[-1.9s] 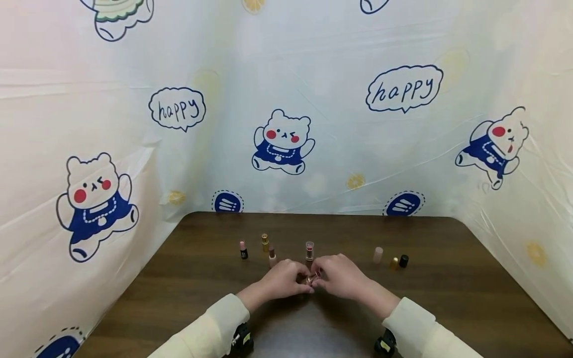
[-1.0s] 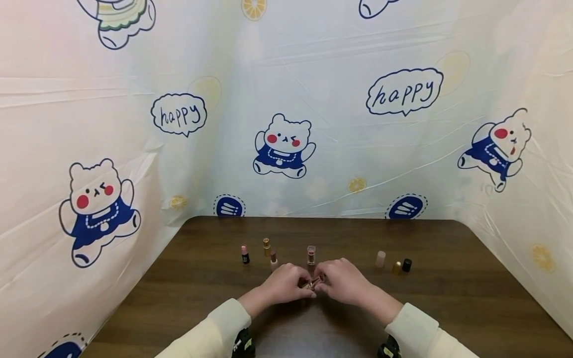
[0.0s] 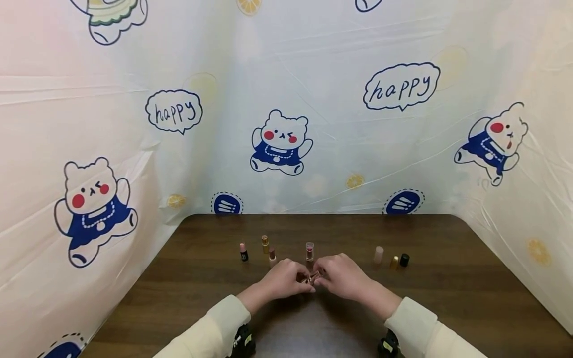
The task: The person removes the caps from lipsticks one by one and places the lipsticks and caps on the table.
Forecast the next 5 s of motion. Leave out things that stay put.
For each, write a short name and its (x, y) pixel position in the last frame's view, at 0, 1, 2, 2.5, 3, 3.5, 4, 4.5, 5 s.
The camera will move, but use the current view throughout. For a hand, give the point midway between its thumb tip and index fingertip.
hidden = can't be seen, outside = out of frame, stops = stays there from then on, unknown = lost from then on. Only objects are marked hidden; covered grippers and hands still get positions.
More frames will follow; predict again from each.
rose-gold lipstick tube: (309, 279) (308, 279) (309, 279) (305, 275) (304, 273) (304, 271) (304, 269) (303, 270) (293, 268)
clear lipstick cap: (316, 275) (316, 274) (317, 274) (321, 264) (323, 264) (330, 263) (339, 260) (344, 260) (346, 261)
left hand: (304, 288) (305, 287) (305, 288) (296, 287) (294, 285) (296, 283) (295, 281) (295, 279) (286, 278)
right hand: (306, 279) (306, 278) (307, 278) (315, 268) (317, 268) (322, 266) (329, 262) (332, 261) (335, 261)

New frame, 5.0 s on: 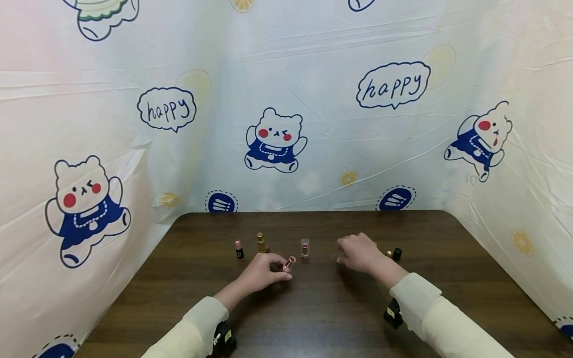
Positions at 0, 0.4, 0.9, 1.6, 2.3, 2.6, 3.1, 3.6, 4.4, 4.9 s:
rose-gold lipstick tube: (288, 265) (279, 263) (271, 262) (264, 261) (258, 258) (255, 257) stops
left hand: (282, 275) (273, 272) (266, 270) (258, 268) (252, 265) (251, 265) stops

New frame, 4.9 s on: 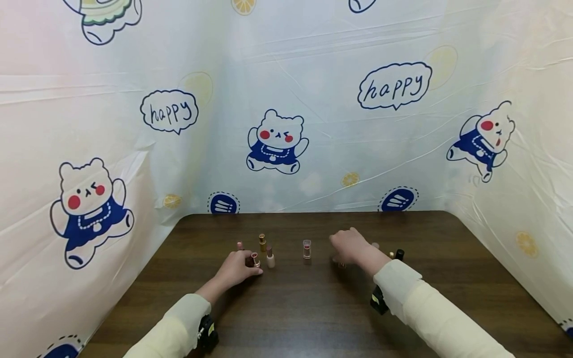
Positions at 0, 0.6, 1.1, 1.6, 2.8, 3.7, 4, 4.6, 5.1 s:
rose-gold lipstick tube: (307, 255) (307, 255) (307, 255) (307, 253) (308, 255) (305, 259) (305, 259) (305, 262) (304, 266)
clear lipstick cap: (307, 246) (307, 246) (307, 246) (307, 244) (309, 245) (309, 248) (308, 250) (311, 254) (311, 260)
left hand: (250, 269) (252, 269) (253, 267) (252, 265) (265, 253) (295, 261) (300, 263) (301, 268) (298, 273)
right hand: (327, 255) (305, 248) (299, 251) (297, 254) (298, 252) (297, 254) (297, 256) (299, 259) (303, 264)

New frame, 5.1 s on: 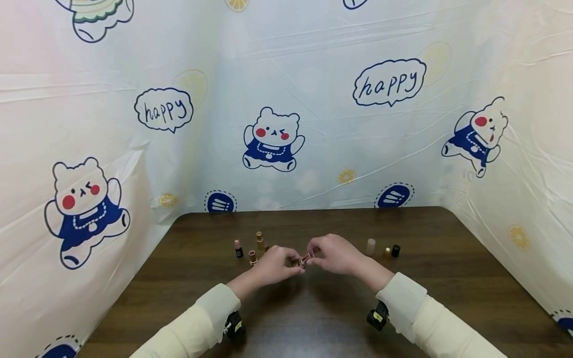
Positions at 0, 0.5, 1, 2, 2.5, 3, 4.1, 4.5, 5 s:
clear lipstick cap: (308, 257) (308, 258) (307, 260) (311, 252) (311, 249) (314, 245) (322, 248) (320, 252) (318, 255)
right hand: (300, 260) (301, 262) (299, 263) (304, 256) (306, 253) (308, 246) (312, 251) (313, 253) (315, 257)

